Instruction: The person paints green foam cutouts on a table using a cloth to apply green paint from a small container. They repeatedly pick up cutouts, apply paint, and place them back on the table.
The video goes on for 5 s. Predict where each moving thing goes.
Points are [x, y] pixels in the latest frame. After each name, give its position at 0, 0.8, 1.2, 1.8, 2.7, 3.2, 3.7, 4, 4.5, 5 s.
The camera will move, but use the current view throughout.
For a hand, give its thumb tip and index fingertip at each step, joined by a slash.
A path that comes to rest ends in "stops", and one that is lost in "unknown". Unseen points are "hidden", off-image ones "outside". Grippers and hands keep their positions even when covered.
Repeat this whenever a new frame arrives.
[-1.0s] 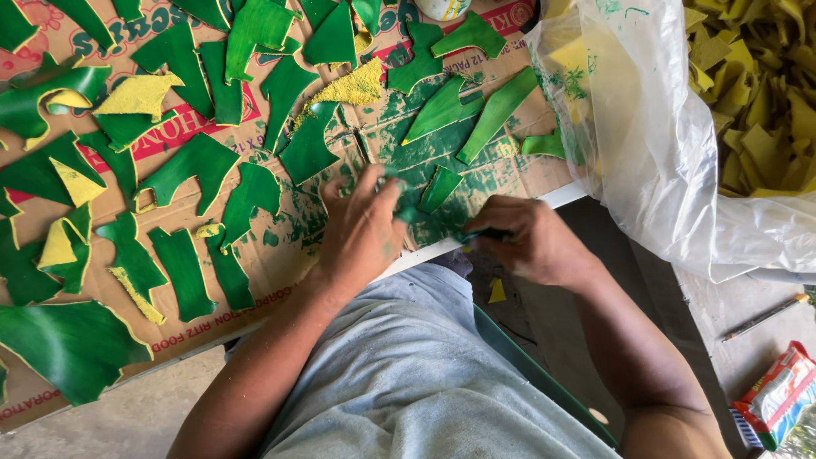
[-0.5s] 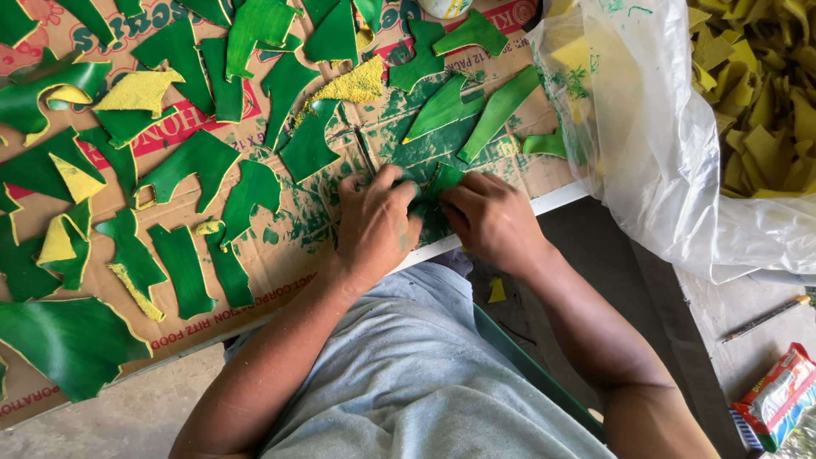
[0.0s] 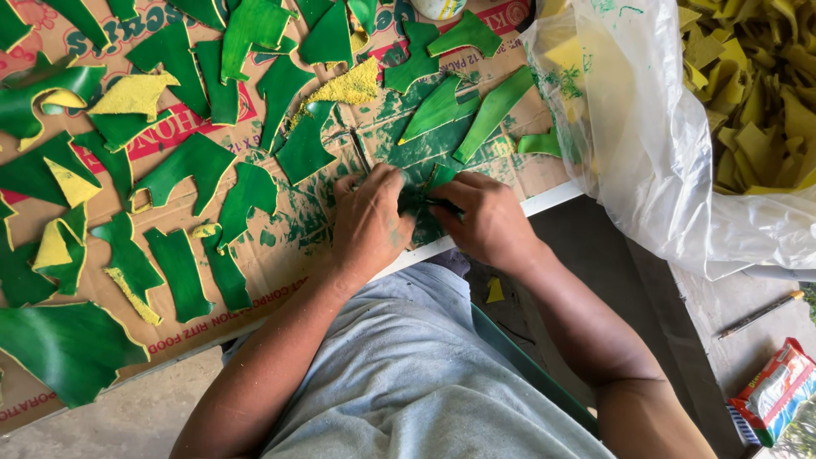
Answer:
small paint-soaked green cloth: [433, 204] [449, 185] [469, 175] [487, 155] [478, 193] [480, 201] [496, 179] [487, 21] hidden hidden
small green foam cutout: [437, 182] [437, 183] [441, 184] [439, 184] [278, 254] stops
pointed forked green foam cutout: [435, 110] [435, 110] [435, 110] [435, 110] [435, 110] [435, 110] [449, 100] [430, 156] [444, 168] [430, 178]
left hand: [405, 211]/[402, 189] [406, 206]/[404, 190] [405, 202]/[403, 188] [419, 214]/[412, 204] [280, 286]/[257, 288] [368, 228]/[348, 200] [420, 156]/[404, 143] [411, 219]/[396, 201] [423, 230]/[412, 212] [409, 241]/[395, 222]
right hand: [435, 209]/[435, 195] [459, 197]/[458, 183] [467, 184]/[465, 171] [495, 166]/[499, 148] [480, 194]/[477, 183] [486, 207]/[483, 197] [502, 181]/[495, 166] [498, 42]/[496, 24] outside outside

